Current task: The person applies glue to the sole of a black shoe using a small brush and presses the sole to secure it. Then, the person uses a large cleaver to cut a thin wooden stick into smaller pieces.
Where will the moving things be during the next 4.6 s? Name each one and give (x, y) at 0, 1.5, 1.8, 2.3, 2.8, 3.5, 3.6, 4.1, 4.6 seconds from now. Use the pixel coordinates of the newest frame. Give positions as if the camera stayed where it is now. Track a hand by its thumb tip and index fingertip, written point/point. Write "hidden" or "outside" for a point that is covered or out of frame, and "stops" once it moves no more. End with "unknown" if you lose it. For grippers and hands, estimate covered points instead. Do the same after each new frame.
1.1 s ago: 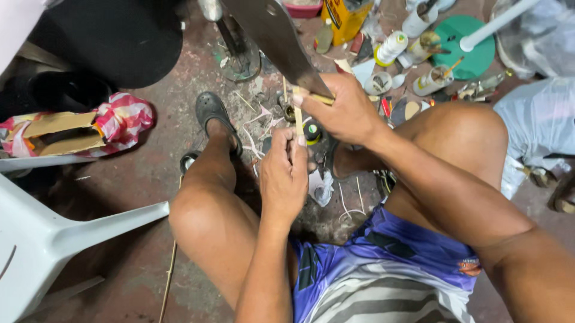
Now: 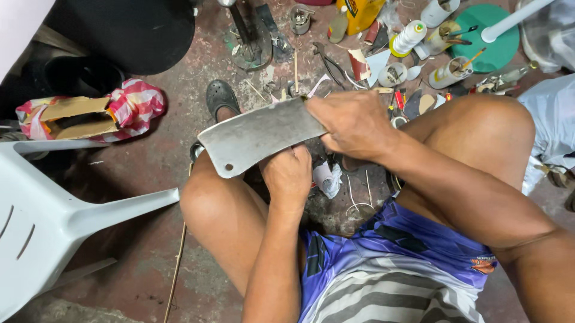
large steel cleaver: (272, 131) (257, 129) (285, 69) (256, 142) (261, 122) (272, 143) (271, 140) (304, 42) (272, 146)
short flat wooden stick: hidden hidden (259, 118) hidden hidden (266, 108) (268, 106) (278, 150) (271, 108)
left hand: (297, 138)/(292, 135) (283, 133)/(282, 127) (269, 129)/(274, 124) (286, 145)/(282, 134) (276, 133)/(277, 128) (281, 154)/(279, 148) (277, 155)/(276, 149) (273, 125)/(292, 134) (282, 161)/(279, 154)
right hand: (326, 127)/(325, 113) (314, 123)/(313, 110) (332, 94)/(332, 85) (307, 135)/(309, 118) (316, 111)/(317, 97) (322, 132)/(321, 117) (320, 132)/(318, 116) (331, 74)/(334, 69) (324, 137)/(321, 121)

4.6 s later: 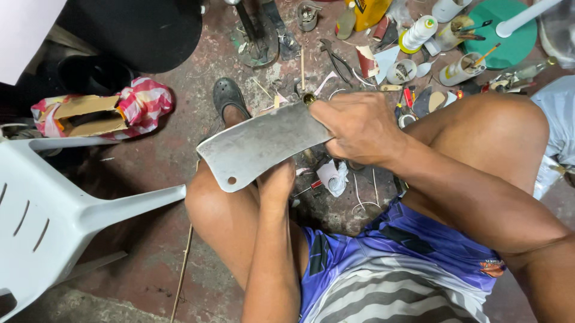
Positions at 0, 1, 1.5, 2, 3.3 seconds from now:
large steel cleaver: (276, 139) (302, 61) (312, 79) hidden (425, 164)
short flat wooden stick: (277, 102) (290, 119) (290, 110) (186, 222) (267, 169)
left hand: (287, 155)/(284, 149) (273, 104)/(278, 95) (252, 89)/(278, 86) (123, 195)/(137, 192) (229, 134)/(245, 143)
right hand: (328, 131)/(325, 114) (300, 128)/(300, 124) (304, 126)/(316, 127) (400, 77)/(407, 90) (409, 174)/(409, 179)

